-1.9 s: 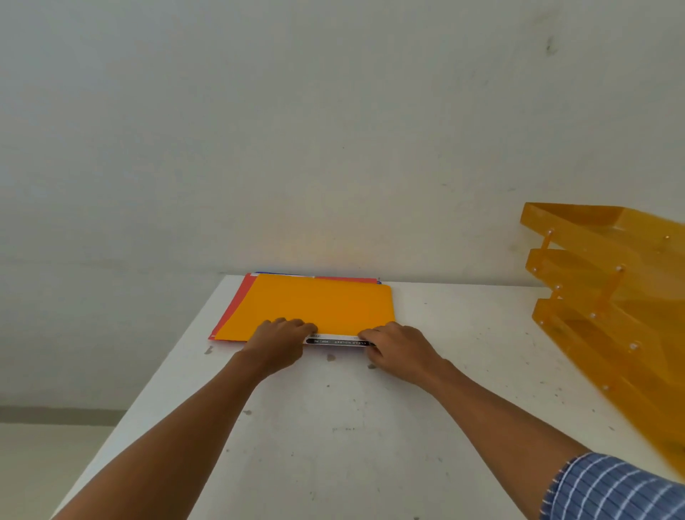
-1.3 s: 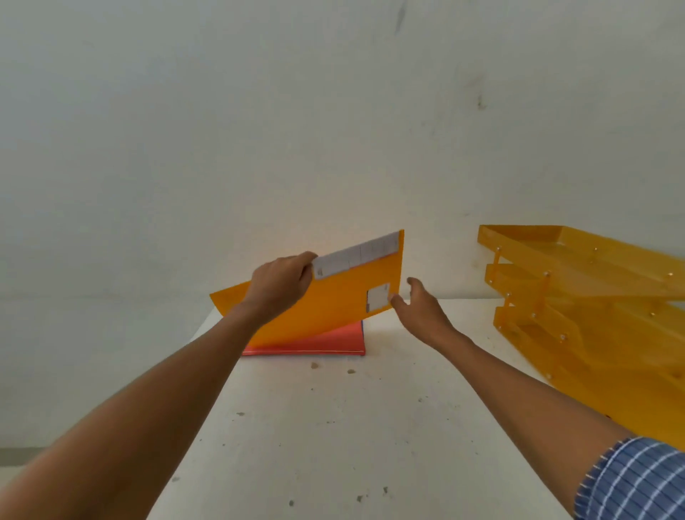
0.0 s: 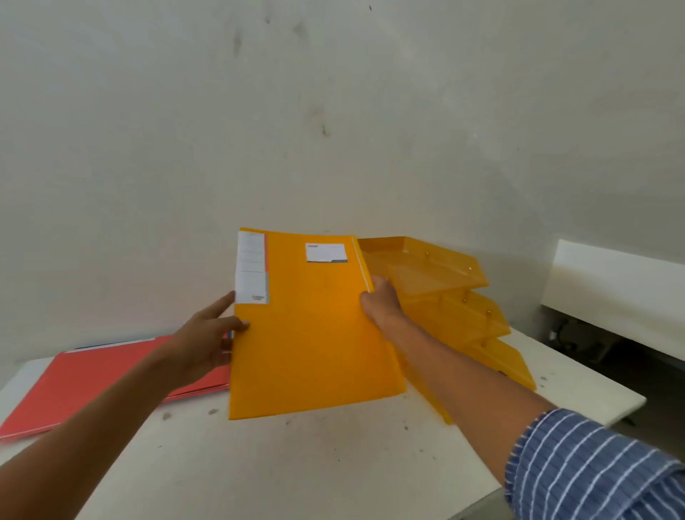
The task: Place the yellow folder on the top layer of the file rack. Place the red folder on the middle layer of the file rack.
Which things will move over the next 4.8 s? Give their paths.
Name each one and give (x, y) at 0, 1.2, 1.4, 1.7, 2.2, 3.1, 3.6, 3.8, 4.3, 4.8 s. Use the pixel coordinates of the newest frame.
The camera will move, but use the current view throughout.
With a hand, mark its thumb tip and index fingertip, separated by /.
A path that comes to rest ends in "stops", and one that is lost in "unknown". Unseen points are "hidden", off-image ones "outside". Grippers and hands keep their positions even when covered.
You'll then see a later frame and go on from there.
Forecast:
yellow folder: (310, 322) (480, 317) (483, 318) (483, 310) (460, 296) (432, 277) (431, 274) (428, 266) stops
left hand: (247, 321)/(250, 290) (454, 307)/(424, 293) (457, 310)/(427, 297) (460, 309)/(427, 296) (450, 300)/(421, 292) (442, 299)/(428, 293) (415, 298)/(405, 288) (389, 299)/(381, 288) (238, 331)/(241, 320) (136, 403)/(137, 381)
right hand: (365, 296)/(358, 285) (515, 291)/(502, 286) (517, 290)/(504, 286) (509, 288)/(494, 289) (530, 324)/(493, 303) (460, 304)/(440, 284) (451, 298)/(434, 273) (430, 295)/(410, 275) (273, 324)/(260, 312) (182, 392)/(184, 363)

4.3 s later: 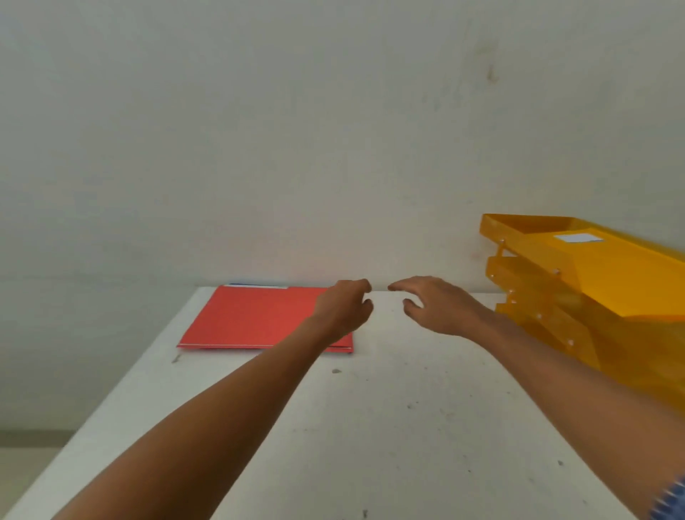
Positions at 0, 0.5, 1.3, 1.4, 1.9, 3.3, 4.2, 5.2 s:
red folder: (273, 316) (273, 316) (276, 304) (282, 292) (338, 243) (381, 305) (501, 306) outside
left hand: (367, 300)/(369, 289) (271, 346)/(272, 325) (268, 308)/(277, 305) (269, 285)/(275, 285) (294, 214)/(303, 220) (374, 258)/(392, 245) (444, 315)/(435, 299) outside
right hand: (405, 300)/(391, 284) (308, 346)/(310, 318) (341, 303)/(339, 286) (348, 283)/(353, 252) (354, 268)/(378, 245) (411, 267)/(408, 266) (592, 288)/(598, 237) outside

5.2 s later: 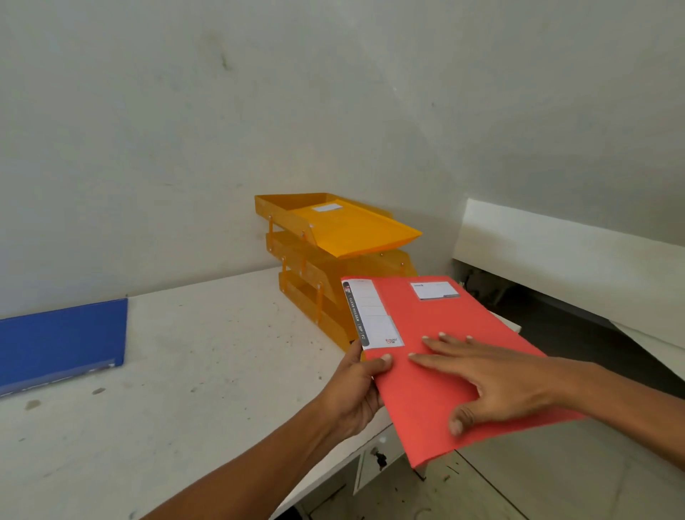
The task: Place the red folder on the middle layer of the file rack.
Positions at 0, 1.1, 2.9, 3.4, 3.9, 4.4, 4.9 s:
red folder: (444, 354) (413, 305) (451, 314) (429, 298) (425, 309) (394, 300) (365, 278)
left hand: (394, 361)/(390, 332) (441, 368)/(431, 321) unknown
right hand: (449, 431)/(410, 352) (462, 347)/(428, 327) (567, 496)/(536, 470) (497, 331)/(474, 296) (496, 333)/(467, 305) (461, 316)/(427, 291) (419, 304)/(401, 276)

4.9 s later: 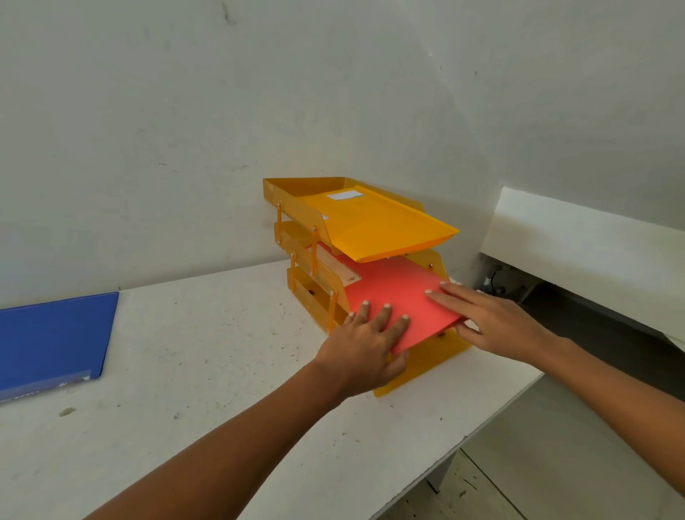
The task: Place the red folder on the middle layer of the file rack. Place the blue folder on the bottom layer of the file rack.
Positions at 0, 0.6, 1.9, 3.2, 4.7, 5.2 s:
blue folder: (48, 343) (48, 343) outside (75, 318) (213, 418) (305, 486)
left hand: (407, 352)/(405, 311) (319, 323)/(323, 308) outside outside/(29, 287) (187, 394)/(186, 386) (232, 415)/(227, 381)
right hand: (453, 322)/(432, 286) (394, 301)/(366, 286) (2, 381)/(18, 380) (95, 322)/(136, 286) (312, 416)/(233, 415) (439, 491)/(355, 488)

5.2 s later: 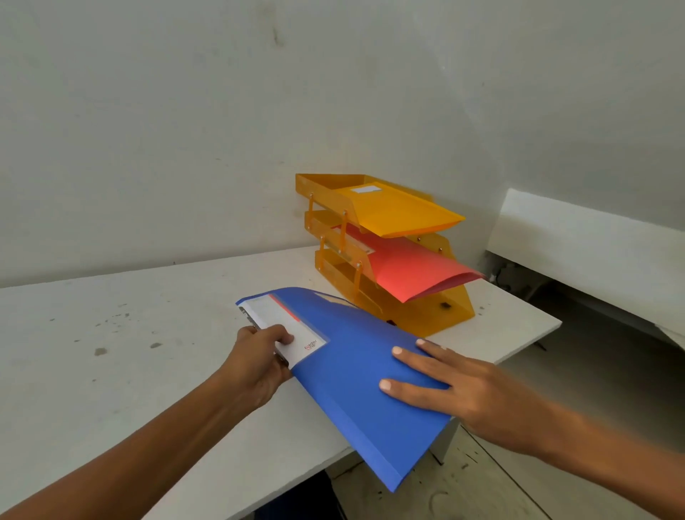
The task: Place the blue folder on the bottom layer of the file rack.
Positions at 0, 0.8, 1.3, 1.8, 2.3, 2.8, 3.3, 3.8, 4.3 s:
blue folder: (359, 365) (447, 397) (511, 417) (504, 382) (499, 371) (454, 343) (427, 323) (413, 318) (413, 314)
left hand: (293, 340)/(284, 322) (365, 356)/(344, 331) (439, 388)/(425, 365) (450, 359)/(434, 339) (429, 355)/(438, 357) (446, 376)/(448, 374) (425, 354)/(426, 352) (421, 359)/(407, 330) (414, 349)/(408, 334)
right hand: (447, 391)/(390, 375) (553, 443)/(514, 422) (610, 474)/(564, 442) (590, 433)/(555, 397) (586, 421)/(543, 386) (513, 370)/(471, 353) (481, 350)/(452, 324) (460, 342)/(444, 314) (463, 336)/(445, 317)

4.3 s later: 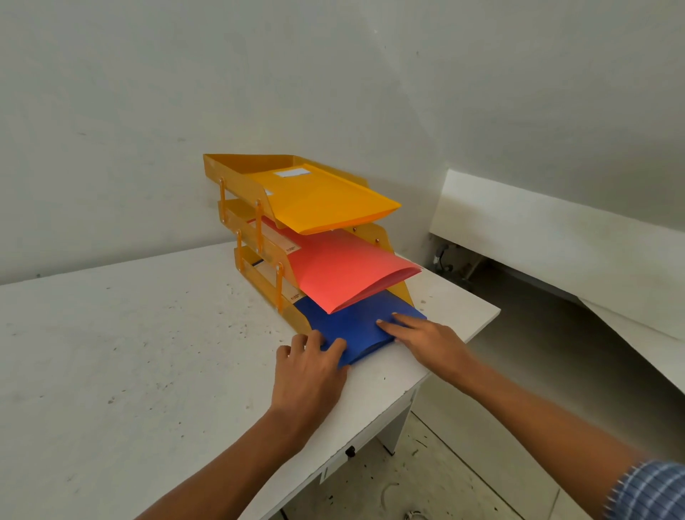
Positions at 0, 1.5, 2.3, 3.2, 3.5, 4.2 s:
yellow folder: (319, 196) (319, 196) (312, 191) (296, 180) (294, 179) (291, 176)
red folder: (335, 264) (313, 254) (326, 254) stops
left hand: (344, 365)/(337, 345) (313, 298)/(322, 292) (319, 235)/(318, 217) (289, 220)/(285, 216) (298, 220)/(289, 207) (288, 215)/(289, 195)
right hand: (401, 339)/(381, 319) (369, 276)/(355, 263) (368, 225)/(362, 212) (337, 211)/(329, 199) (332, 213)/(328, 196) (324, 212)/(326, 191)

